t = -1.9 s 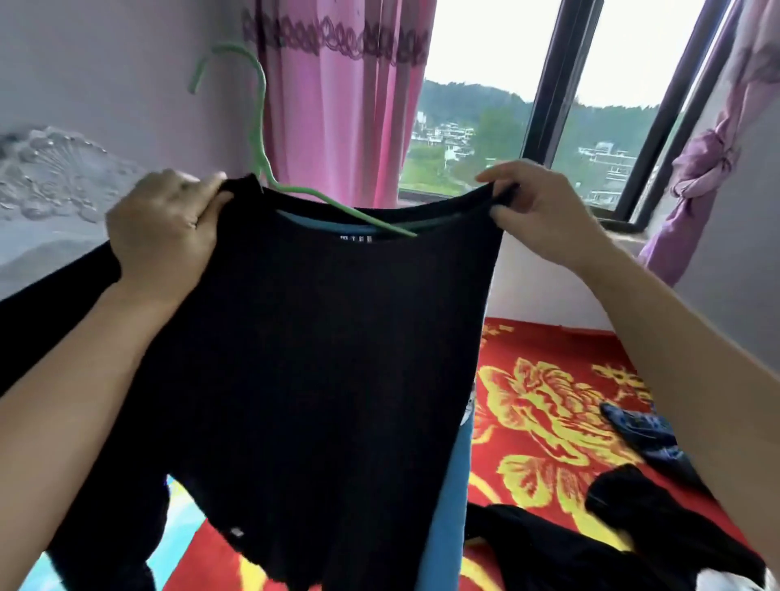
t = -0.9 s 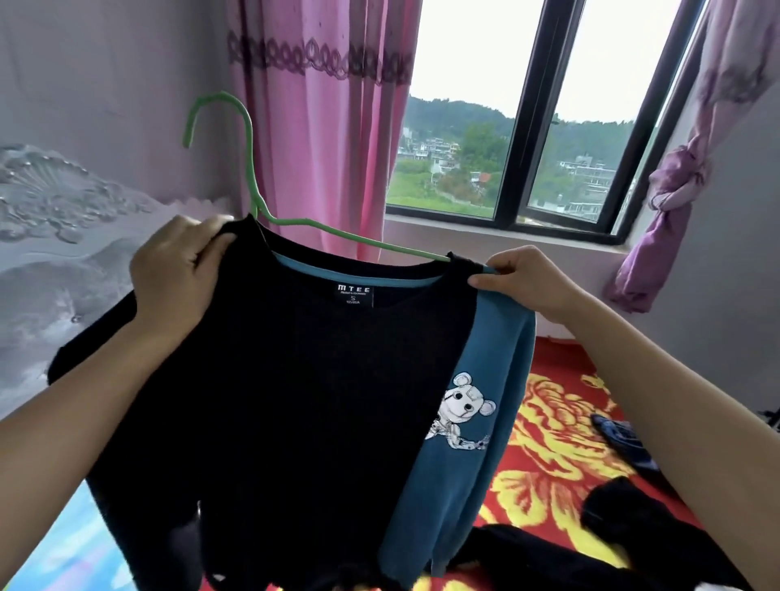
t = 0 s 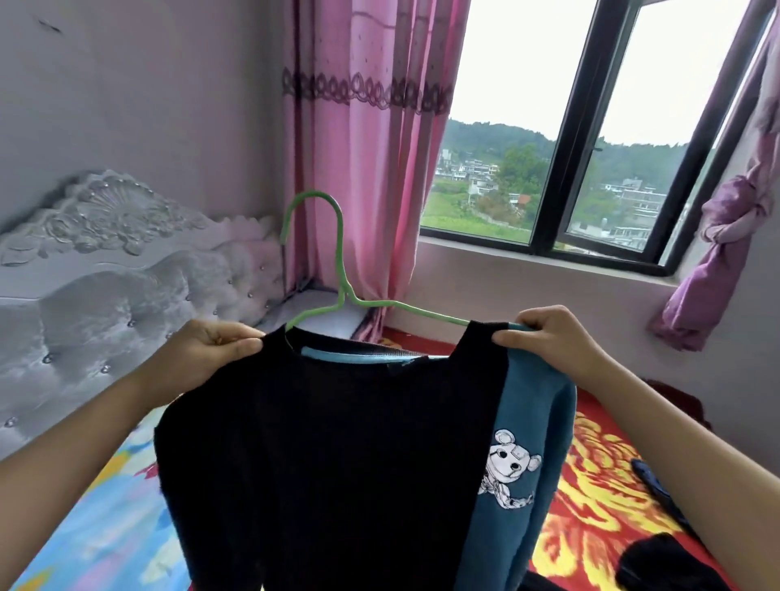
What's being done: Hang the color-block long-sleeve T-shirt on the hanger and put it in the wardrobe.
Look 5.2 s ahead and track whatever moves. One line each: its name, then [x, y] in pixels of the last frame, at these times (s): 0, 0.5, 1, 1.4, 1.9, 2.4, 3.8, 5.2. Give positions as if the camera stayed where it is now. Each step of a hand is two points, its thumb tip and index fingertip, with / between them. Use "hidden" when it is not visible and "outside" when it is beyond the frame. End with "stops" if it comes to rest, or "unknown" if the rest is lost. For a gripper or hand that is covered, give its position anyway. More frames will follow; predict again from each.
black and blue long-sleeve T-shirt: [372, 475] [323, 482] [240, 579] outside hidden hidden hidden hidden
green hanger: [349, 300] [321, 304] [194, 334] outside hidden hidden hidden hidden
left hand: [261, 344]/[276, 342] [203, 334]/[218, 341] outside outside unknown
right hand: [486, 334]/[521, 349] [382, 310]/[412, 330] [345, 357]/[352, 353] [191, 430]/[178, 438] unknown

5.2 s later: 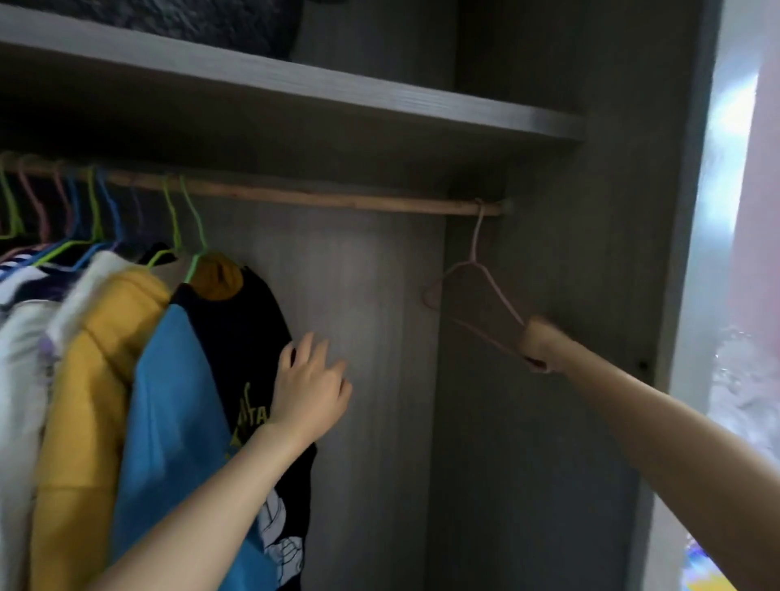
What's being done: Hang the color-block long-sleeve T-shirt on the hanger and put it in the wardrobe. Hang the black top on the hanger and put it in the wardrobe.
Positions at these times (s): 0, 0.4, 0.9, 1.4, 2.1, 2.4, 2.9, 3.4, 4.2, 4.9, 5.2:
pink hanger: [479, 292] [449, 272] [474, 402] outside hidden hidden hidden hidden hidden hidden hidden
left hand: [334, 389]/[325, 387] [352, 424]/[350, 411] [383, 463]/[382, 377] outside unknown
right hand: [527, 339]/[531, 352] [502, 325]/[488, 322] [581, 506]/[550, 500] unknown

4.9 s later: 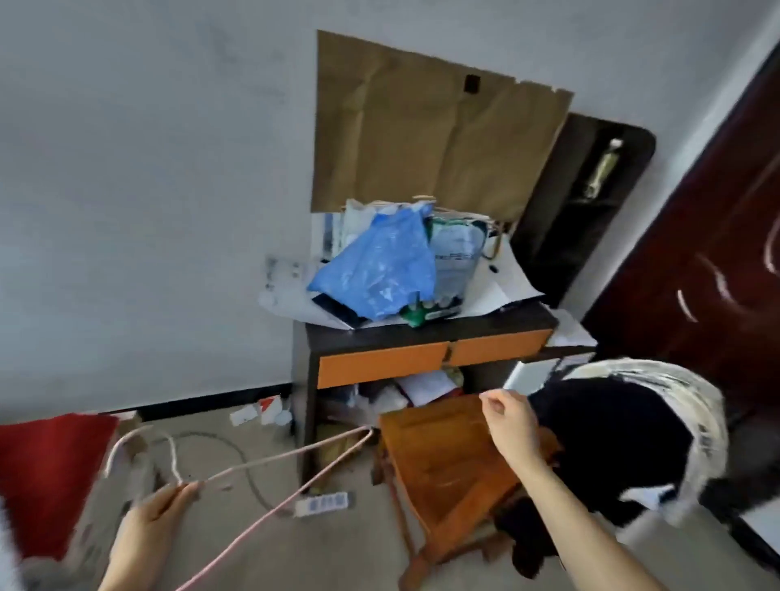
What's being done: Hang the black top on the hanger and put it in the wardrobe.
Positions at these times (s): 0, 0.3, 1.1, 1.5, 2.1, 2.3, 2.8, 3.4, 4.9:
pink hanger: [232, 506] [330, 453] [355, 422] [333, 429] [145, 476] outside hidden hidden outside
dark charcoal garment: [609, 439] [592, 439] [605, 407] [663, 379] [422, 337] [257, 332] hidden hidden hidden
left hand: [200, 493]/[203, 500] [308, 429]/[311, 440] [339, 395]/[341, 413] [313, 397]/[319, 409] [114, 447]/[126, 468] outside unknown
right hand: [488, 406]/[484, 405] [652, 415]/[670, 407] [711, 321]/[709, 333] outside outside outside unknown

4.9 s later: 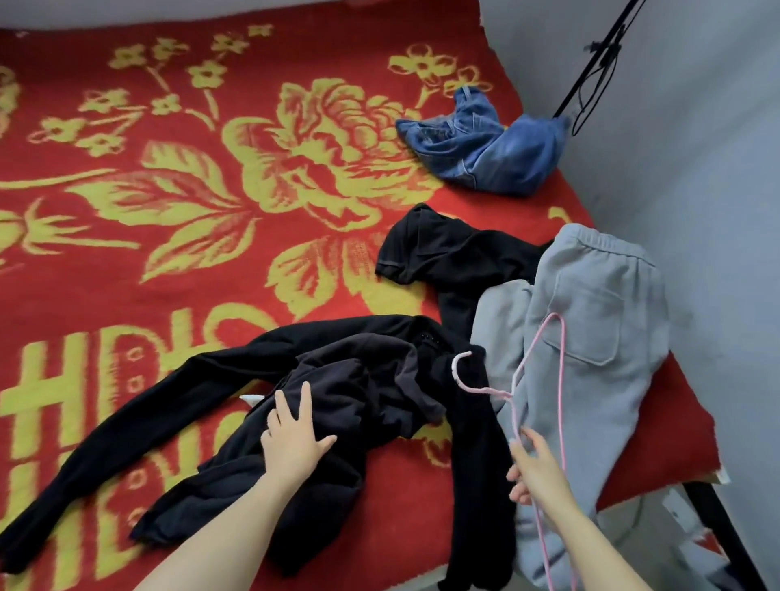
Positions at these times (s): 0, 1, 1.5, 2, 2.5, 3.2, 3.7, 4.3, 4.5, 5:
pink hanger: [534, 420] [513, 348] hidden hidden hidden [251, 362] hidden [76, 327] [98, 341] [59, 505]
black long-sleeve top: [390, 335] [407, 336] [409, 120] [98, 165] [126, 284] [246, 449] [295, 425] [269, 459] [248, 472] [249, 526]
left hand: [336, 431]/[302, 380] [305, 495]/[309, 446] [219, 216]/[228, 169] unknown
right hand: [513, 443]/[516, 430] [483, 348]/[500, 350] unknown

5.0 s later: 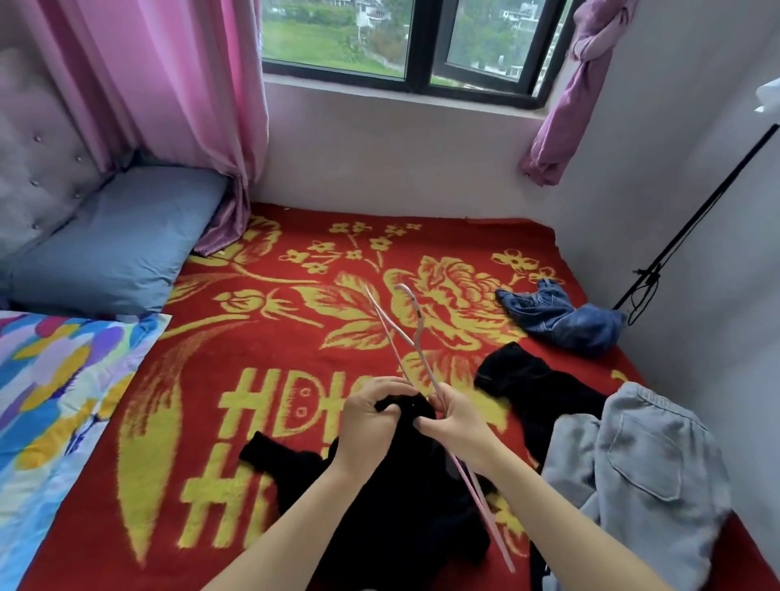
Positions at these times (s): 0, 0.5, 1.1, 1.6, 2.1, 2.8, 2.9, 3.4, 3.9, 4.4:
pink hanger: [427, 378] [503, 309] [506, 329] [569, 388] [567, 474] [569, 473] [570, 478] [561, 486] [574, 475] [591, 505]
black long-sleeve top: [402, 500] [420, 471] [422, 485] [395, 511] [404, 497] [406, 493] [408, 493] [406, 496] [416, 495] [408, 498]
left hand: [394, 409]/[419, 393] [385, 442]/[387, 419] [391, 433]/[401, 443] [389, 415]/[388, 434] [384, 389]/[387, 407] [381, 364]/[386, 382] [378, 365]/[384, 381] [383, 375]/[388, 390] [387, 359]/[390, 383] [367, 357]/[385, 378]
right hand: [413, 420]/[423, 410] [504, 371]/[523, 351] [516, 388]/[530, 370] [592, 384]/[569, 425] [583, 445]/[577, 453] [578, 442]/[570, 459] [580, 445]/[567, 459] [562, 457]/[558, 475] [577, 446]/[569, 458] [597, 475]/[592, 493]

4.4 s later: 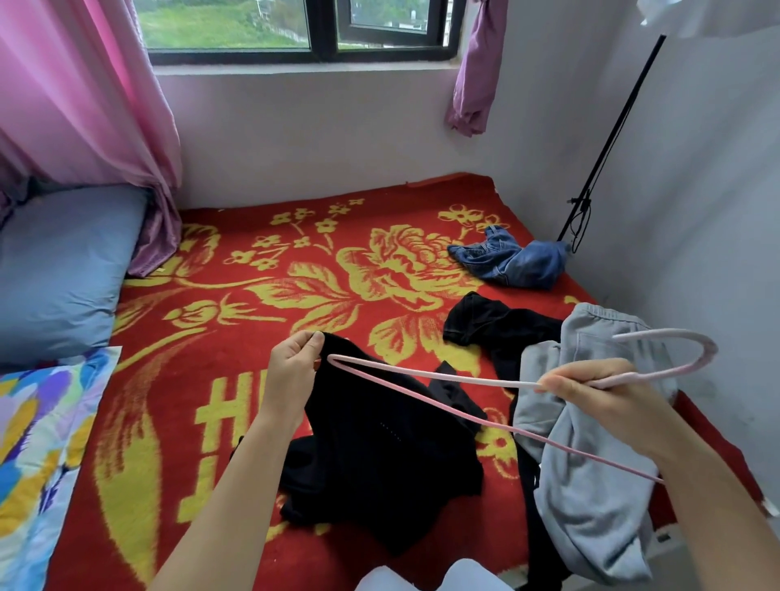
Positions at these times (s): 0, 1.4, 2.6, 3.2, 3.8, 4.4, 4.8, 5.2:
pink hanger: [536, 408] [562, 413] [552, 360] [603, 343] [529, 286] [494, 284] [446, 183] [401, 144]
black long-sleeve top: [384, 451] [398, 456] [409, 308] [378, 298] [369, 288] [413, 353] [388, 292] [363, 272]
left hand: [318, 332]/[339, 348] [355, 346]/[364, 340] [365, 339]/[375, 322] [348, 124]/[342, 169] [277, 92]/[305, 77] [443, 268]/[425, 265] [372, 142]/[361, 112] [311, 105]/[326, 53]
right hand: [539, 382]/[533, 397] [562, 383]/[556, 393] [571, 331]/[551, 342] [607, 326]/[613, 353] [533, 249]/[535, 284] [491, 219]/[484, 259] [473, 310]/[474, 297] [413, 333]/[401, 309]

